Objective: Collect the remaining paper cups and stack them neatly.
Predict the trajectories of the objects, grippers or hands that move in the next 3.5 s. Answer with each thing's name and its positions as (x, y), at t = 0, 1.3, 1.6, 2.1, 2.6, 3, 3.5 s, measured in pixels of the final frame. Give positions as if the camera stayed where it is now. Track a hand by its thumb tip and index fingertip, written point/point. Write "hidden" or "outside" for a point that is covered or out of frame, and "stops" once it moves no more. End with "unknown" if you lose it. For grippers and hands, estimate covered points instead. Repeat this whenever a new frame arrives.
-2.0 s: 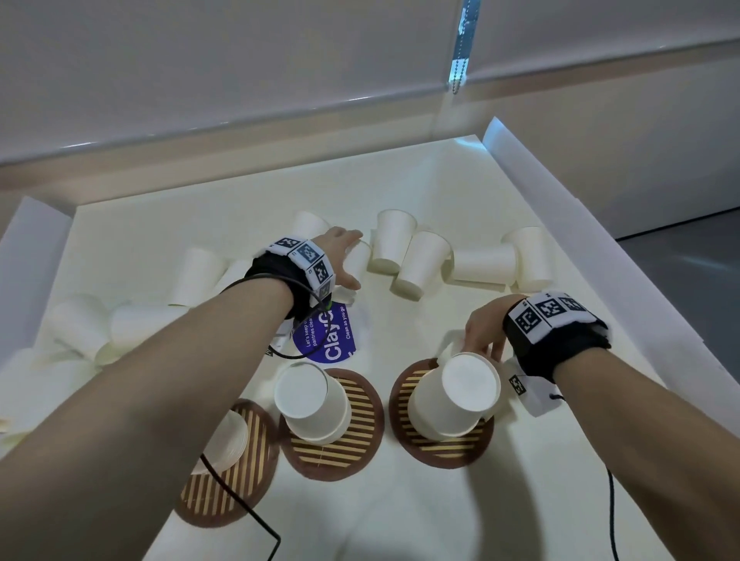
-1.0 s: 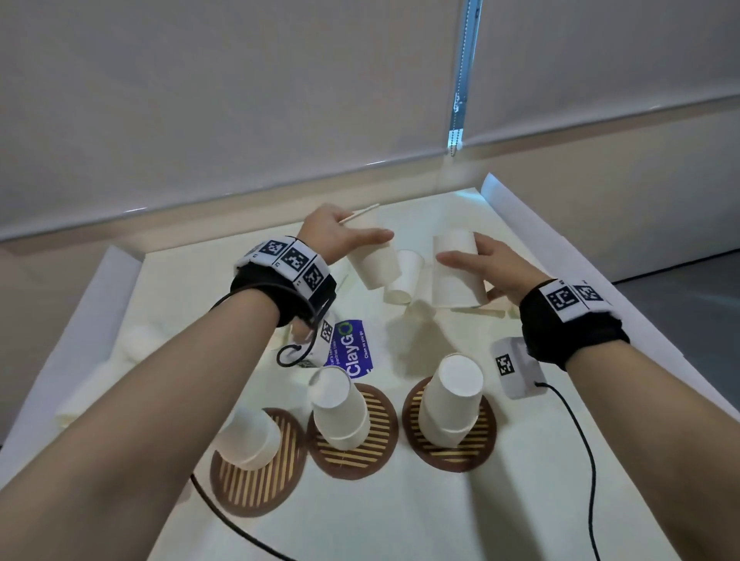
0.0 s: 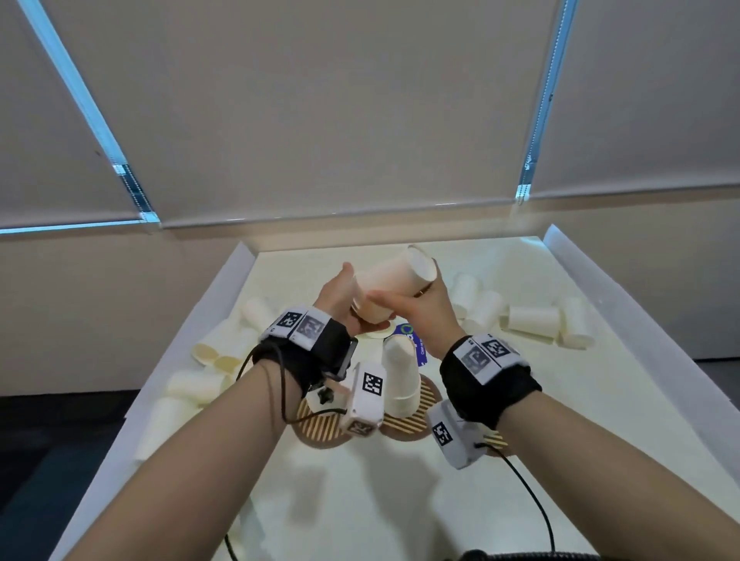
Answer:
white paper cup: (395, 281) (401, 361) stops
white paper cup: hidden hidden hidden hidden outside (259, 541) (309, 488)
left hand: (350, 260)/(373, 280) (304, 391)/(294, 369) (251, 458)/(253, 437) outside/(206, 544) outside (252, 515)/(253, 514) (222, 509)/(229, 485)
right hand: (372, 296)/(403, 256) (353, 348)/(343, 332) (309, 407)/(298, 402) (284, 513)/(279, 501) outside/(259, 545) outside/(274, 516) (320, 534)/(320, 477)

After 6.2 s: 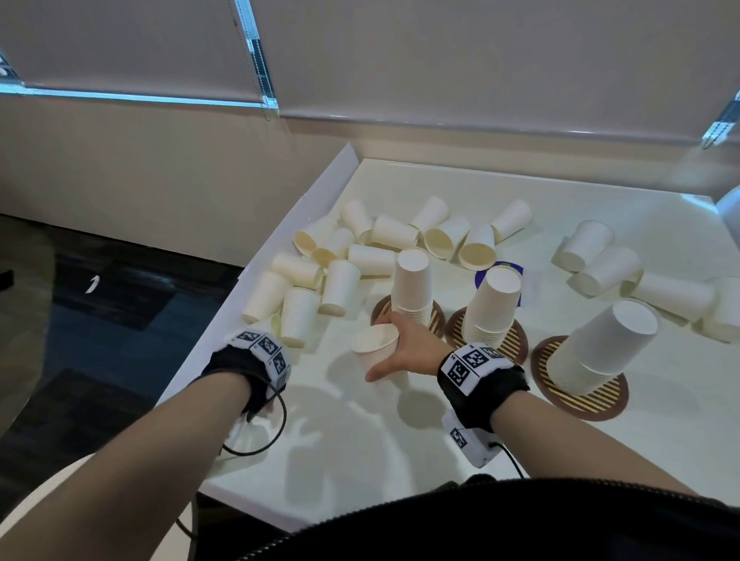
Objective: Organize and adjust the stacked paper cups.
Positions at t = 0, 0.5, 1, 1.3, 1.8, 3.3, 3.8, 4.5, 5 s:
white paper cup: (377, 349) (374, 370) (374, 376) (384, 385) (393, 380) (406, 271) (414, 275) stops
white paper cup: hidden hidden (317, 400) (335, 428) (339, 417) hidden hidden hidden hidden
white paper cup: hidden hidden hidden hidden hidden hidden hidden (359, 346) (399, 333)
white paper cup: (298, 316) (298, 316) (298, 316) (298, 316) (298, 316) (298, 316) (298, 316) (299, 301) (304, 296)
right hand: (366, 375)/(374, 327) (370, 404)/(372, 352) (373, 406)/(385, 355) (378, 412)/(388, 368) (394, 408)/(395, 362) (404, 279)/(420, 228) (377, 343)/(369, 322) (366, 355)/(371, 324) (410, 344)/(414, 313)

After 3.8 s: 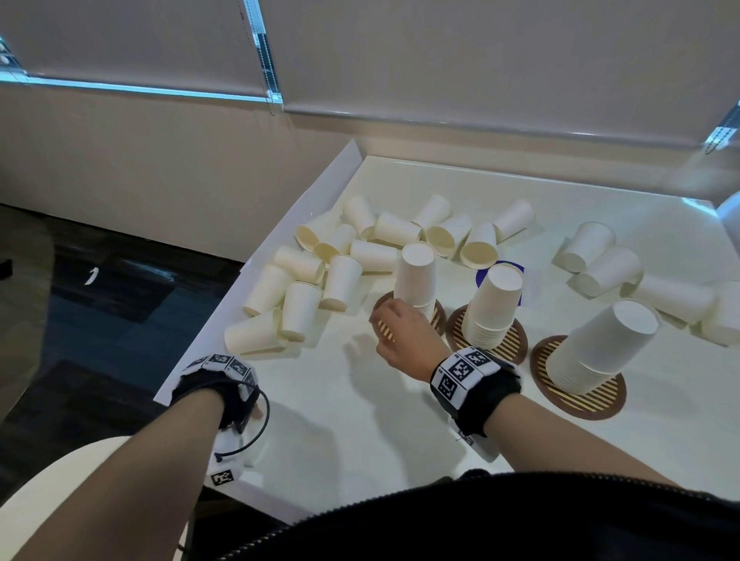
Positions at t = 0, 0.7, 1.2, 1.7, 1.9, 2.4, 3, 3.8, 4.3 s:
white paper cup: (416, 272) (416, 272) (416, 272) (416, 272) (428, 264) (457, 246) (459, 251) (457, 249) (423, 238)
white paper cup: hidden (362, 340) (403, 326) (426, 278) (491, 255) (548, 240) (499, 278) (498, 290) (495, 289)
white paper cup: (299, 311) (302, 294) (307, 290) (372, 283) (404, 279) (503, 269) hidden hidden hidden
stack of white paper cups: (415, 303) (415, 303) (415, 303) (428, 294) (433, 290) (446, 281) (450, 281) (444, 277) (416, 287)
left hand: (262, 415)/(248, 405) (326, 305)/(312, 296) (333, 326)/(317, 299) (398, 236)/(404, 273) (454, 236)/(465, 267) (454, 307)/(424, 266) (444, 276)/(416, 267) (460, 275)/(430, 289) (436, 306)/(420, 285)
right hand: (379, 338)/(371, 317) (368, 350)/(373, 319) (413, 339)/(417, 308) (420, 299)/(447, 266) (460, 262)/(507, 230) (513, 232)/(566, 211) (474, 278)/(503, 253) (473, 309)/(504, 277) (469, 309)/(504, 282)

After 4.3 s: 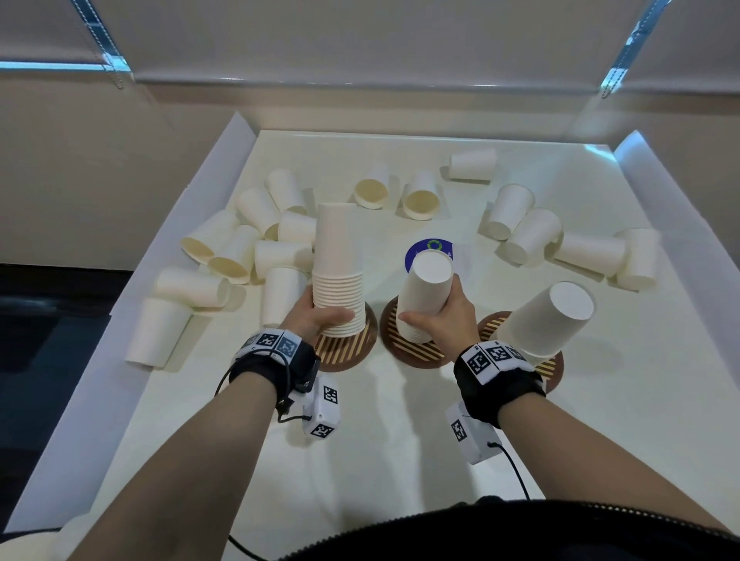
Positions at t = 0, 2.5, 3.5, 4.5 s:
white paper cup: (336, 237) (326, 284) (326, 284) hidden
white paper cup: (282, 295) (282, 295) (283, 353) hidden
white paper cup: hidden (288, 375) (332, 367) (318, 284)
stack of white paper cups: (339, 298) (329, 324) stops
left hand: (364, 319)/(344, 288) (264, 335)/(267, 346) (266, 310)/(253, 320) (257, 274)/(253, 276)
right hand: (402, 312)/(434, 272) (282, 399)/(303, 348) (329, 398)/(340, 355) (303, 286)/(310, 233)

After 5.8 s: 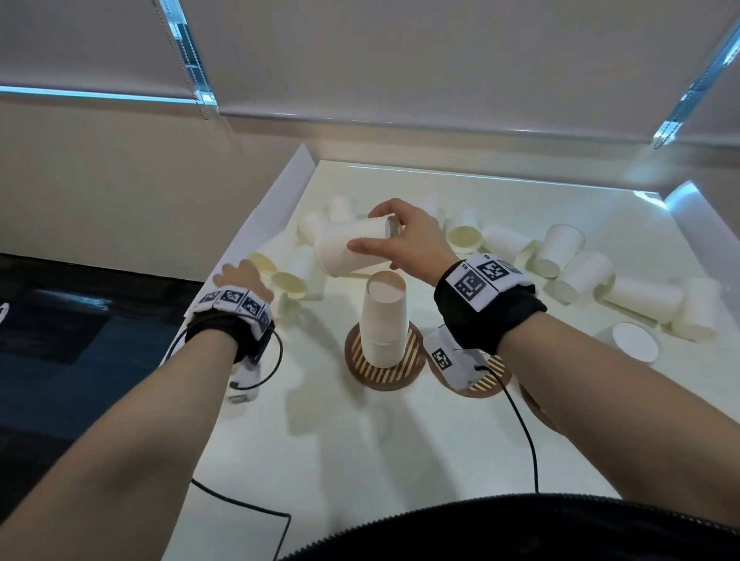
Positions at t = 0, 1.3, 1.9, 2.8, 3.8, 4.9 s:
white paper cup: (353, 245) (382, 281) (385, 303) (389, 292) stops
white paper cup: (297, 272) (297, 272) (297, 272) (406, 211) (501, 241) (475, 317)
left hand: (268, 288)/(254, 277) (341, 271)/(353, 281) (255, 285)/(213, 290) (315, 290)/(324, 268) (462, 261)/(470, 266) (360, 259)/(347, 263)
right hand: (352, 242)/(369, 218) (352, 264)/(382, 225) (359, 250)/(376, 257) (403, 228)/(420, 195) (500, 199)/(522, 194) (442, 256)/(455, 250)

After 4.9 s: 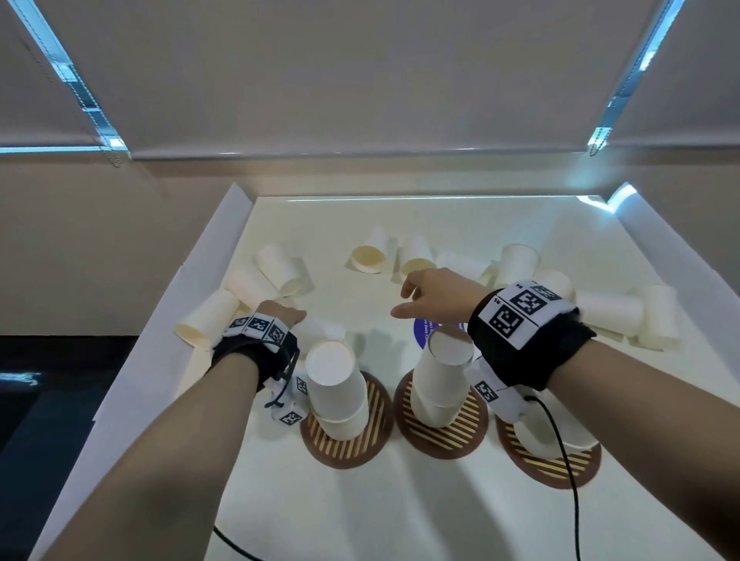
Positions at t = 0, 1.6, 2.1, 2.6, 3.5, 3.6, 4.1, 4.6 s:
white paper cup: (334, 377) (334, 377) (334, 377) (334, 377) (334, 377) (334, 377) (292, 445) (351, 435)
white paper cup: (207, 319) (383, 287) (416, 249) (536, 305) (601, 406) (600, 414) (612, 427) (612, 427)
white paper cup: hidden hidden (318, 258) (489, 356) (475, 393) (472, 395) stops
right hand: (392, 310)/(407, 296) (382, 275)/(393, 258) (423, 240)/(428, 232) (512, 273)/(533, 237) (589, 409)/(588, 353) (565, 404)/(573, 331) (386, 445)/(384, 396) (451, 426)/(437, 374)

